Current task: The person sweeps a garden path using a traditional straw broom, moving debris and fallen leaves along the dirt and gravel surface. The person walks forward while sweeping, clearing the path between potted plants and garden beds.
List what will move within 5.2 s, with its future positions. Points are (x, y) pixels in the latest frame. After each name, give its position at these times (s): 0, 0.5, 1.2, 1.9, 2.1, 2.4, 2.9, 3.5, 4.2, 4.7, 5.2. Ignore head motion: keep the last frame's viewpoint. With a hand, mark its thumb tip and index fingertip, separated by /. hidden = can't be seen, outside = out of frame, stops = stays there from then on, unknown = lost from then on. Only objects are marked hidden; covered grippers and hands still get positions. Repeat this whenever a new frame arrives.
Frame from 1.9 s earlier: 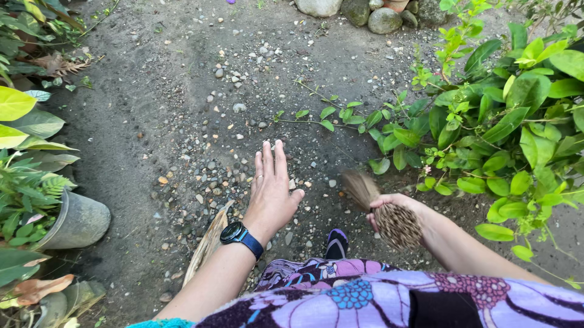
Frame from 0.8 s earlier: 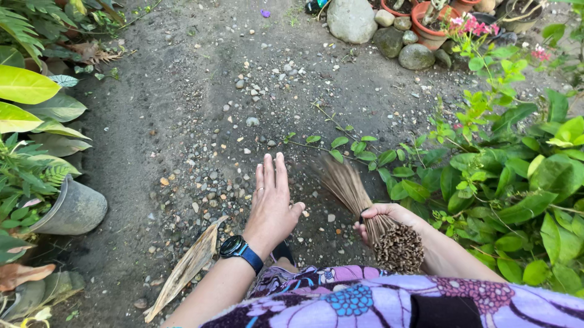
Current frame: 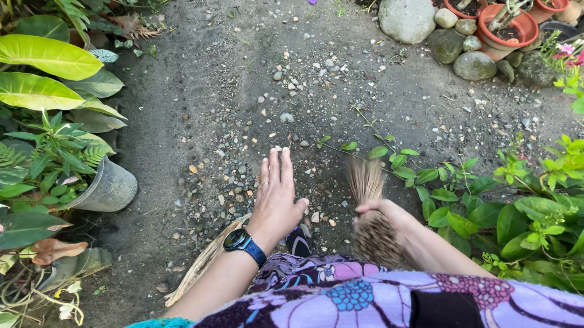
straw broom: (371, 210) (336, 182) (314, 173) (301, 136) (286, 130) (296, 114) (302, 83) (269, 84) (81, 91) (87, 148) (57, 162)
left hand: (305, 201)/(282, 147) (274, 186)/(245, 136) (238, 182)/(199, 139) (233, 147)/(186, 113) (232, 140)/(181, 107) (232, 128)/(181, 99) (244, 95)/(194, 65) (227, 99)/(172, 77) (99, 149)/(41, 133) (56, 190)/outside (46, 197)/outside
right hand: (359, 209)/(359, 210) (333, 186)/(329, 189) (324, 176)/(325, 185) (309, 136)/(312, 143) (289, 135)/(296, 141) (307, 117)/(305, 117) (311, 91)/(312, 94) (267, 95)/(270, 96) (99, 79)/(92, 97) (79, 144)/(88, 148) (49, 155)/(63, 159)

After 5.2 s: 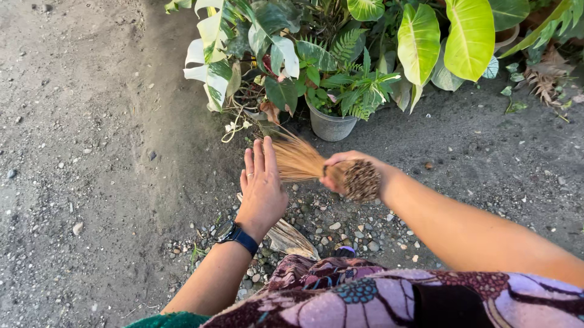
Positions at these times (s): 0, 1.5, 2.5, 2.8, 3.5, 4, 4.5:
straw broom: (321, 169) (480, 266) outside outside outside outside outside
left hand: (276, 189)/(265, 138) (399, 210)/(415, 159) outside outside outside outside outside
right hand: (327, 162)/(327, 170) (472, 265)/(467, 272) outside outside outside outside outside

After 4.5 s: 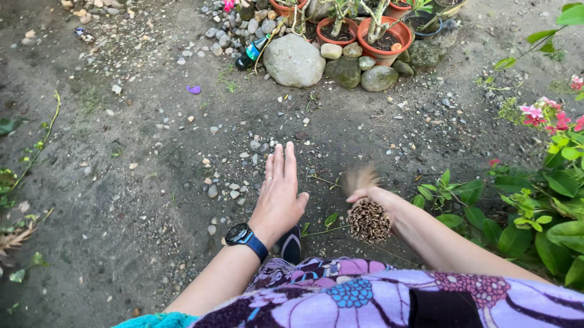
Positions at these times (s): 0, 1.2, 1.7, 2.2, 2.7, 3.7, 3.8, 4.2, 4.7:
straw broom: (367, 205) (432, 152) (476, 126) (470, 131) (437, 125) (445, 86) (450, 86) (381, 83) (429, 42)
left hand: (303, 196)/(286, 144) (356, 96)/(358, 45) (397, 71)/(401, 22) (408, 68)/(413, 18) (406, 67)/(409, 17) (385, 50)/(380, 2) (381, 42)/outside (344, 25)/outside (344, 6)/outside
right hand: (352, 201)/(353, 206) (419, 146)/(418, 152) (472, 134)/(469, 142) (474, 144)/(471, 146) (446, 132)/(438, 137) (454, 89)/(447, 97) (447, 88)/(444, 95) (378, 81)/(375, 88) (433, 36)/(425, 49)

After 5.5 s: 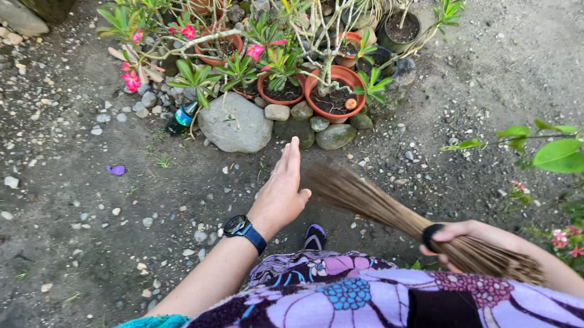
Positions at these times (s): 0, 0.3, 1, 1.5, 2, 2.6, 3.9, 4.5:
straw broom: (415, 226) (429, 184) (436, 183) (431, 200) (364, 201) (285, 195) (191, 229) (153, 262)
left hand: (308, 194)/(290, 138) (316, 180)/(297, 124) (321, 184)/(301, 128) (330, 184)/(308, 129) (300, 206)/(269, 154) (216, 233)/(174, 183) (119, 264)/(65, 217) (93, 288)/(33, 247)
right hand: (434, 236)/(430, 248) (421, 188)/(422, 198) (429, 190)/(432, 198) (457, 211)/(447, 210) (368, 209)/(368, 212) (289, 205)/(294, 211) (200, 219)/(197, 233) (149, 252)/(147, 268)

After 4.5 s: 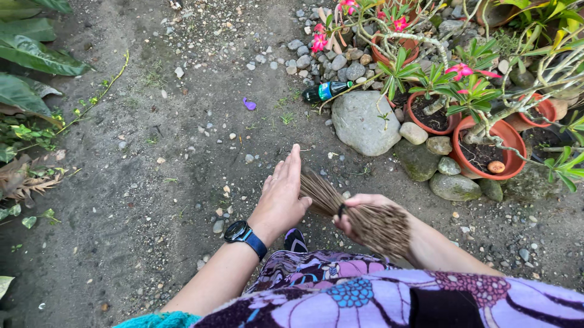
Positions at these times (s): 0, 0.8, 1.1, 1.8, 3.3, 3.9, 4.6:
straw broom: (347, 210) (330, 204) (340, 183) (322, 165) (295, 65) (305, 88) (280, 89)
left hand: (309, 201)/(293, 145) (289, 201)/(270, 145) (277, 197)/(255, 142) (244, 183)/(213, 131) (265, 108)/(212, 87) (264, 126)/(206, 120) (261, 152)/(202, 152)
right hand: (349, 199)/(338, 211) (333, 195)/(319, 208) (330, 179)/(329, 186) (306, 162)/(309, 168) (300, 63)/(300, 71) (310, 85)/(313, 89) (286, 90)/(289, 92)

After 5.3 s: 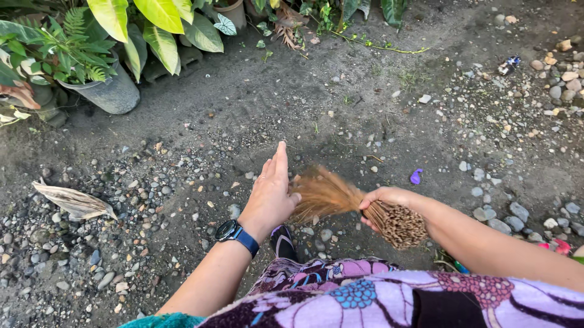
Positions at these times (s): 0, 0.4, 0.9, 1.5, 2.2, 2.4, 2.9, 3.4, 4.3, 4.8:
straw broom: (360, 202) (328, 177) (302, 153) (275, 123) (276, 62) (270, 52) (310, 34) outside outside outside
left hand: (298, 198)/(276, 142) (257, 179)/(234, 127) (213, 163)/(185, 114) (207, 138)/(178, 93) (221, 59)/(186, 23) (236, 50)/(203, 12) (250, 31)/outside (232, 2)/outside outside outside
right hand: (362, 209)/(364, 218) (332, 184)/(333, 195) (296, 160)/(298, 165) (266, 122)/(268, 129) (270, 54)/(271, 59) (270, 45)/(269, 59) (302, 21)/(304, 25) outside outside outside

